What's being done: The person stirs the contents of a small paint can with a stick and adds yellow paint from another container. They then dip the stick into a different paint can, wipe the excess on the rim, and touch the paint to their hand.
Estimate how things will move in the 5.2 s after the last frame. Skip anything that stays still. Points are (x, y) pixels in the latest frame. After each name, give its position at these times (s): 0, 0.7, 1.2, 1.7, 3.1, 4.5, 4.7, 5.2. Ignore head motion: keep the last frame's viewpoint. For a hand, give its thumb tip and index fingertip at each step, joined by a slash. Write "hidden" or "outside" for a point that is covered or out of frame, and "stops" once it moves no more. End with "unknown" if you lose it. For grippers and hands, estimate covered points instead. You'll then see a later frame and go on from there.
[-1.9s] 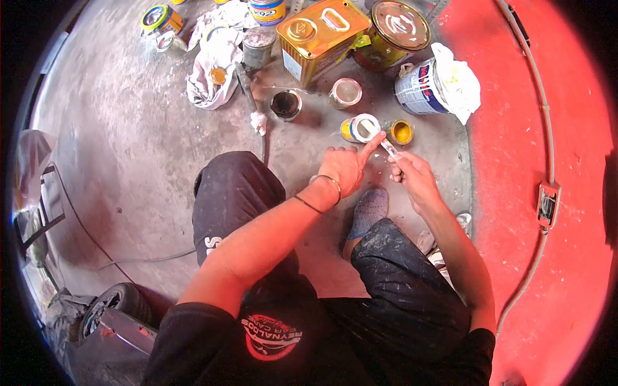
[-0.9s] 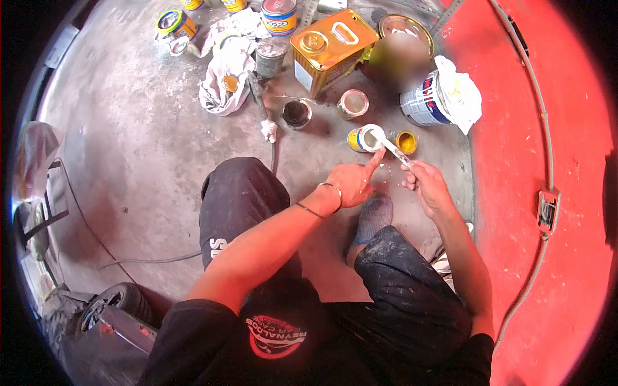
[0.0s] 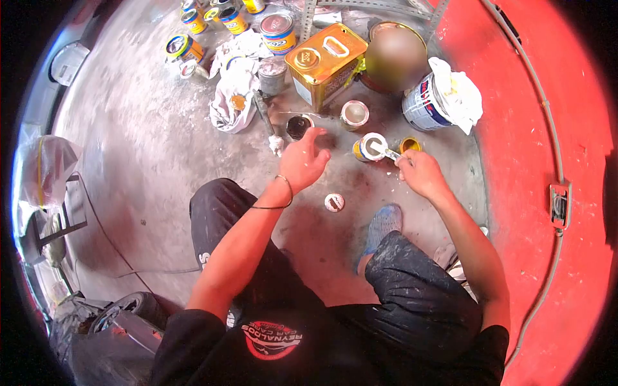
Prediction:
left hand: (323, 152)/(322, 129) (368, 184)/(377, 149) (309, 154)/(292, 121) (317, 154)/(295, 121) (348, 189)/(356, 155) (324, 192)/(327, 176) (323, 193)/(327, 176) (347, 197)/(355, 170)
right hand: (400, 160)/(402, 167) (408, 171)/(398, 178) (406, 171)/(397, 178) (404, 175)/(397, 180) (411, 153)/(412, 159) (378, 150)/(387, 149) (376, 143)/(384, 138) (397, 169)/(397, 177)

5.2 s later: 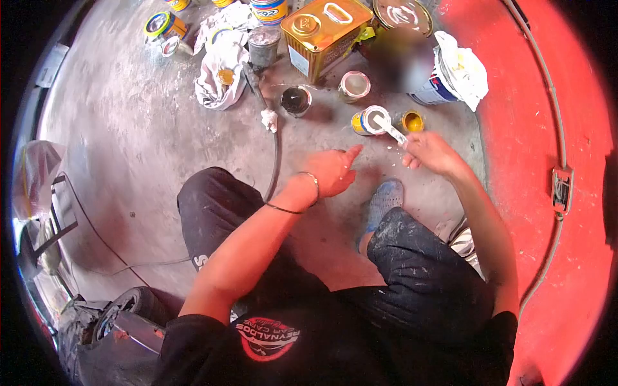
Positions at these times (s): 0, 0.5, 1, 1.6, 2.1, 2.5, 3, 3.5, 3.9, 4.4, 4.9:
paint-coated stirring stick: (394, 133) (392, 145) (397, 143) (400, 138) (396, 139) (401, 136) (393, 137) (392, 138) (397, 139) (395, 124) (383, 116)
left hand: (350, 174)/(358, 145) (366, 175)/(385, 132) (359, 161)/(377, 119) (355, 158)/(368, 118) (361, 162)/(386, 122) (353, 153)/(365, 114) (355, 155)/(370, 115) (359, 162)/(383, 123) (356, 153)/(369, 111) (360, 145)/(364, 125) (275, 126)/(273, 117)
right hand: (404, 144)/(403, 152) (403, 159)/(395, 164) (416, 165)/(408, 170) (418, 158)/(410, 164) (414, 155)/(406, 162) (420, 155)/(412, 161) (406, 150)/(410, 154) (410, 150)/(402, 162) (416, 157)/(408, 167) (407, 131)/(413, 135) (386, 117)/(391, 113)

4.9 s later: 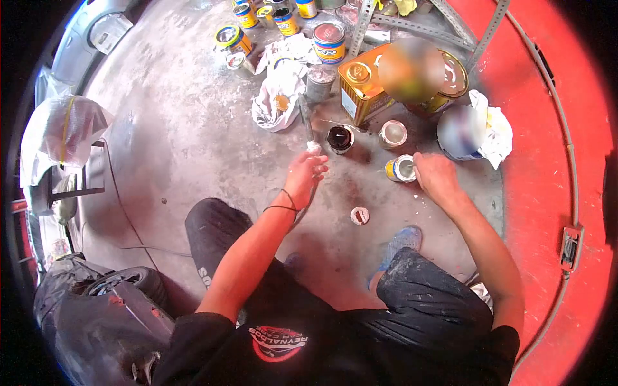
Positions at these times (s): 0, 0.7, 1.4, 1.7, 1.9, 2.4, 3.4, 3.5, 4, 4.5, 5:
small lid with yellow paint on one side: (281, 101) (281, 101) (281, 101) (281, 101) (281, 101) (281, 101) (281, 101) (281, 101) (281, 101) (365, 133) (455, 182)
stained white rag: (493, 130) (493, 130) (493, 130) (493, 130) (493, 130) (494, 125) (515, 143) (492, 122) (482, 126) (483, 135) (483, 135)
left hand: (319, 158)/(318, 149) (351, 144)/(340, 111) (341, 137)/(342, 121) (342, 149)/(348, 138) (348, 154)/(355, 127) (425, 123)/(434, 126) (482, 129)/(475, 119) (425, 118)/(422, 107) (269, 102)/(259, 92) (275, 101)/(273, 97) (453, 204)/(458, 201)
right hand: (416, 167)/(421, 163) (417, 169)/(425, 167) (413, 171)/(420, 169) (413, 166)/(420, 166) (412, 164)/(419, 166) (490, 139)/(497, 131) (522, 100)/(531, 96) (498, 111)/(507, 101) (493, 146)/(498, 130) (499, 187)/(504, 174) (494, 212)/(499, 197)

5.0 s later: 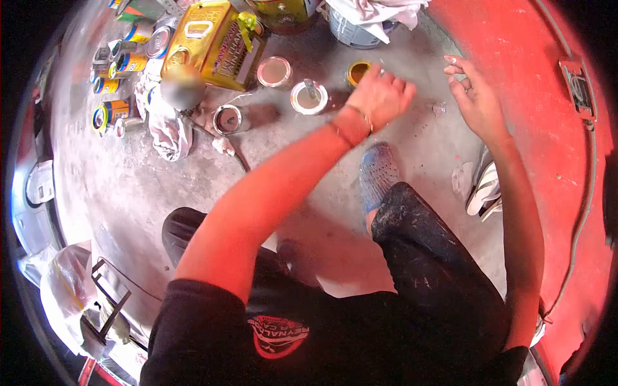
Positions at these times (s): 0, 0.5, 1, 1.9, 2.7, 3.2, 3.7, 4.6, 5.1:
paint-coated stirring stick: (310, 90) (310, 90) (310, 90) (306, 90) (350, 71) (338, 74) (317, 65) hidden (211, 79)
small bare metal can of pale paint: (274, 73) (274, 73) (274, 73) (268, 75) (246, 103) (278, 97) (269, 85) (198, 62) (219, 68)
small lid with yellow paint on one side: (380, 72) (363, 72) hidden hidden (360, 76) stops
left hand: (394, 100)/(399, 93) (379, 98)/(387, 80) (318, 186)/(305, 173) (290, 79)/(260, 66) (261, 117)/(222, 93) (290, 108)/(252, 82) (283, 98)/(241, 72) (233, 86)/(141, 50) (241, 96)/(172, 58)
right hand: (453, 81)/(448, 58) (426, 93)/(416, 71) (313, 82)/(312, 60) (305, 94)/(307, 85) (382, 54)/(380, 65) (377, 59)/(374, 70) (338, 42)/(345, 55) unknown

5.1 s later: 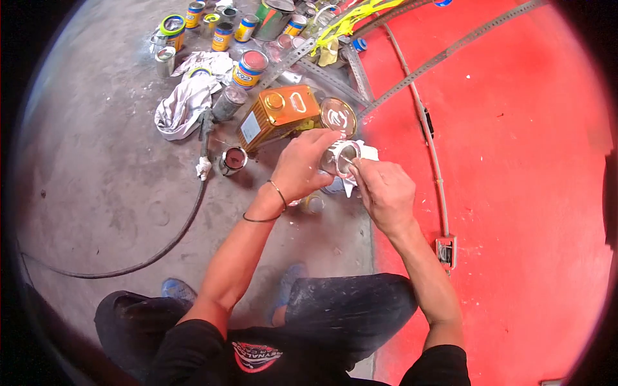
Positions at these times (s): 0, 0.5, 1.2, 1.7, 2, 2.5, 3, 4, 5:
paint-coated stirring stick: (351, 164) (352, 154) (394, 139) (378, 144) (343, 150) (344, 150) (352, 146) (385, 142) (338, 154)
small bare metal can of pale paint: (342, 158) (318, 147) (328, 142) (326, 141) (332, 151) (325, 154) (314, 148) (330, 145) (326, 156)
left hand: (328, 172)/(340, 135) (311, 165)/(315, 129) (321, 156)/(323, 121) (319, 157)/(320, 122) (322, 165)/(325, 136) (316, 167)/(320, 138) (311, 164)/(311, 132) (327, 164)/(326, 127) (316, 168)/(323, 140)
right hand: (359, 171)/(365, 165) (386, 157)/(377, 161) (426, 155)/(417, 154) (407, 155)/(402, 154) (354, 155)/(356, 152) (358, 149)/(355, 151) (385, 149)/(378, 154) (418, 155)/(410, 157) (347, 157)/(350, 154)

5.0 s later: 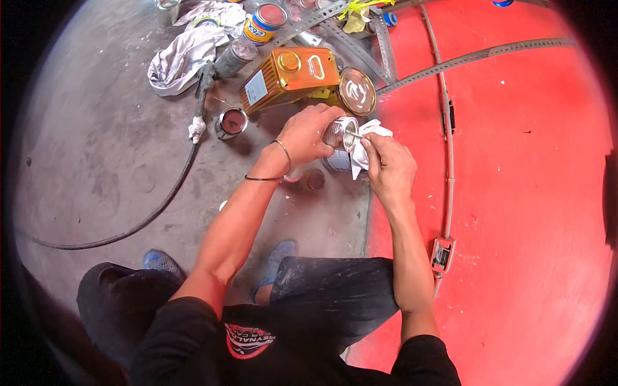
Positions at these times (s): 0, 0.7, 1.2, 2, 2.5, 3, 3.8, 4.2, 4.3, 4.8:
paint-coated stirring stick: (357, 136) (354, 139) (343, 137) (373, 127) (393, 127) (381, 133) (364, 137) (367, 133) (368, 132) (345, 167)
small bare metal can of pale paint: (341, 134) (331, 127) (327, 127) (326, 117) (326, 116) (349, 117) (325, 115) (320, 120) (323, 121) (273, 131)
left hand: (327, 147)/(340, 116) (318, 139)/(331, 108) (313, 141)/(328, 109) (318, 133)/(322, 97) (318, 132)/(323, 95) (338, 129)/(349, 96) (316, 129)/(322, 96) (311, 136)/(317, 99) (313, 138)/(320, 100) (273, 146)/(268, 117)
right hand: (368, 142)/(371, 139) (357, 143)/(360, 136) (355, 144)/(357, 139) (403, 145)/(395, 147) (420, 150)/(415, 145) (411, 152)/(404, 152) (391, 149)/(389, 160) (394, 149)/(392, 157) (394, 149)/(391, 158) (369, 182)/(364, 186)

